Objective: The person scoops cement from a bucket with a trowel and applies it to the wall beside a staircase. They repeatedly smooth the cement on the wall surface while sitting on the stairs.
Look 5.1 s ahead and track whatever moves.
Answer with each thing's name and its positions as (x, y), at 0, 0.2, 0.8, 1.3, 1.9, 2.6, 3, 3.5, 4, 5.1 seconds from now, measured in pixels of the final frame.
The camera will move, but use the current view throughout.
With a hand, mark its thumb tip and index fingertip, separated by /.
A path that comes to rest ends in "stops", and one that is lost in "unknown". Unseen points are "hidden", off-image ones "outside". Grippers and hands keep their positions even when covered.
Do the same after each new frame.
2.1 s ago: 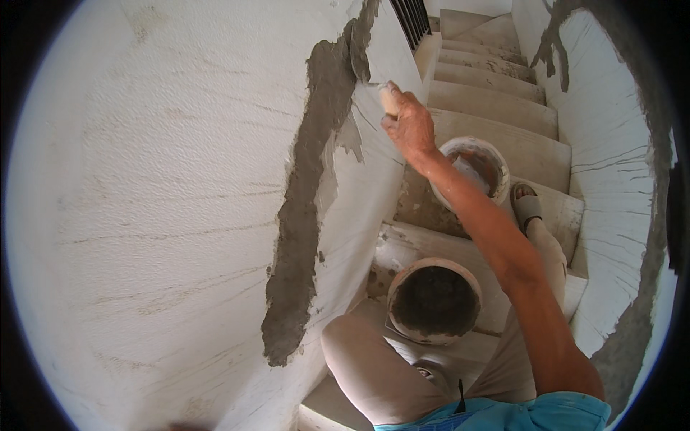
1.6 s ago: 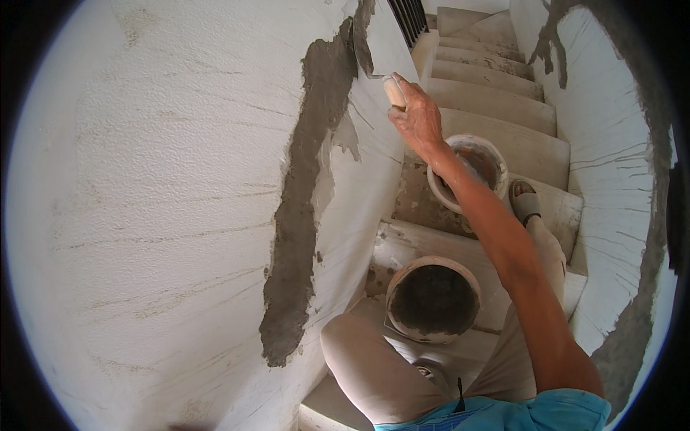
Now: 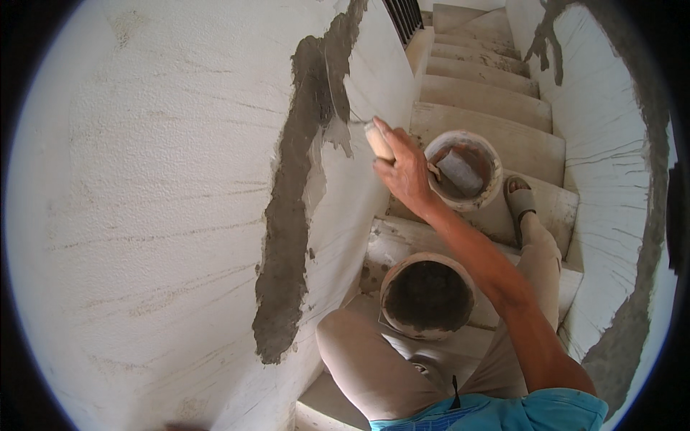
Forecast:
wooden-handled steel trowel: (343, 110) (329, 105) (333, 134) (362, 69) (350, 79) (359, 83) (342, 109) (337, 121) (331, 143) (334, 172)
right hand: (382, 158)/(377, 119) (371, 151)/(366, 113) (380, 178)/(370, 140) (389, 111)/(388, 82) (385, 123)/(378, 88) (387, 133)/(386, 97) (380, 150)/(376, 113) (380, 161)/(374, 124) (378, 177)/(369, 140) (378, 206)/(368, 172)

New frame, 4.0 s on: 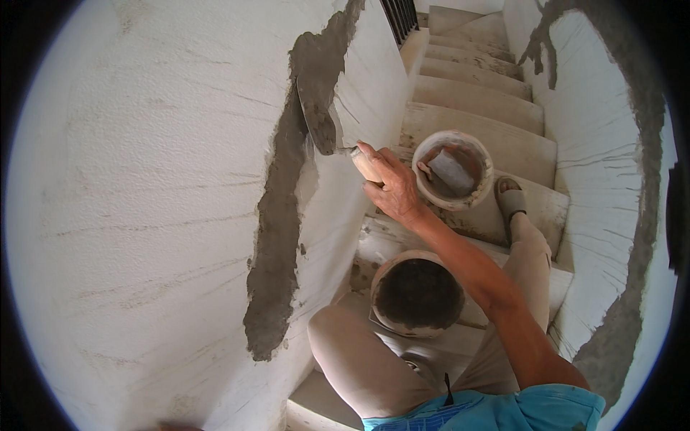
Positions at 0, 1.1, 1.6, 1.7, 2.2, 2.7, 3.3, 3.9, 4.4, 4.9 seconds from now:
wooden-handled steel trowel: (325, 139) (327, 168) (323, 188) (326, 159) (325, 184) (320, 206) (321, 219) (318, 246) (328, 269) (338, 294)
right hand: (370, 174)/(363, 136) (370, 203)/(361, 168) (369, 215)/(358, 183) (366, 203)/(357, 167) (360, 226)/(354, 191) (357, 242)/(350, 210) (352, 261)/(347, 232) (351, 280)/(343, 255) (358, 296)/(355, 274) (376, 308)/(367, 289)

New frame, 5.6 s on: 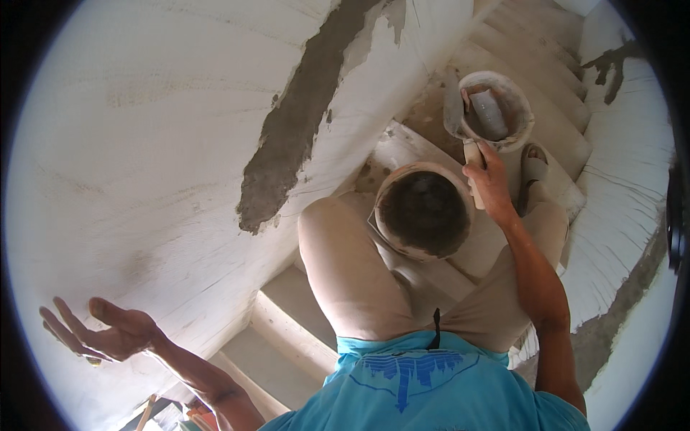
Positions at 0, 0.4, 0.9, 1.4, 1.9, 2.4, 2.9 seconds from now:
wooden-handled steel trowel: (453, 122) (409, 154) (415, 155) (421, 164) (493, 114) (582, 102) (607, 146)
right hand: (467, 166)/(469, 144) (453, 178)/(453, 166) (466, 171)/(463, 160) (472, 184)/(459, 167) (525, 164)/(509, 153) (602, 141)/(590, 138) (617, 171)/(617, 175)

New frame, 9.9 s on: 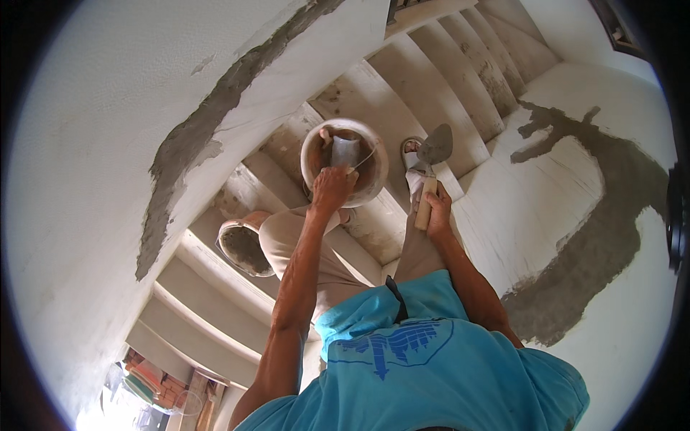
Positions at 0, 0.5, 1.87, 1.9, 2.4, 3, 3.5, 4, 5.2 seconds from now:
wooden-handled steel trowel: (433, 154) (453, 162) (412, 151) (411, 152) (420, 143) (376, 160) (327, 210) (341, 195) (334, 156)
white bucket with plastering float inside: (344, 162) (390, 115) (373, 123) stops
left hand: (357, 176)/(348, 171) (396, 137)/(389, 129) (72, 276)/(39, 285) unknown
right hand: (426, 196)/(424, 181) (439, 202)/(438, 183) (422, 193)/(414, 182) (422, 193)/(415, 182) (439, 181)/(440, 157) (420, 186)/(413, 166) (365, 216)/(357, 196) (379, 198)/(367, 179) (367, 162)/(357, 149)

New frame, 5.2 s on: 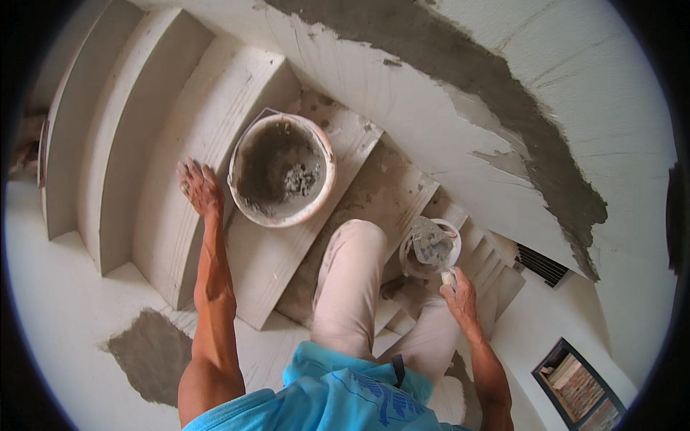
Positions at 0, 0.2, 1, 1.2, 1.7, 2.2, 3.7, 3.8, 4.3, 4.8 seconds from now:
wooden-handled steel trowel: (433, 249) (435, 207) (519, 149) (549, 142) (550, 100) (517, 83) (495, 80) (484, 96) (485, 78) (495, 76)
left hand: (204, 167)/(187, 159) (207, 166)/(190, 157) (198, 141)/(179, 131) (209, 113)/(191, 103) (212, 118)/(195, 104) (214, 119)/(197, 106) (213, 125)/(198, 111) unknown
right hand: (446, 286)/(451, 272) (447, 254)/(453, 233) (494, 208)/(517, 194) (511, 207)/(538, 193) (512, 174)/(541, 154) (501, 162)/(525, 137) (490, 160)/(506, 141) (480, 171)/(493, 155) (506, 165)/(509, 152) (519, 166)/(530, 140)

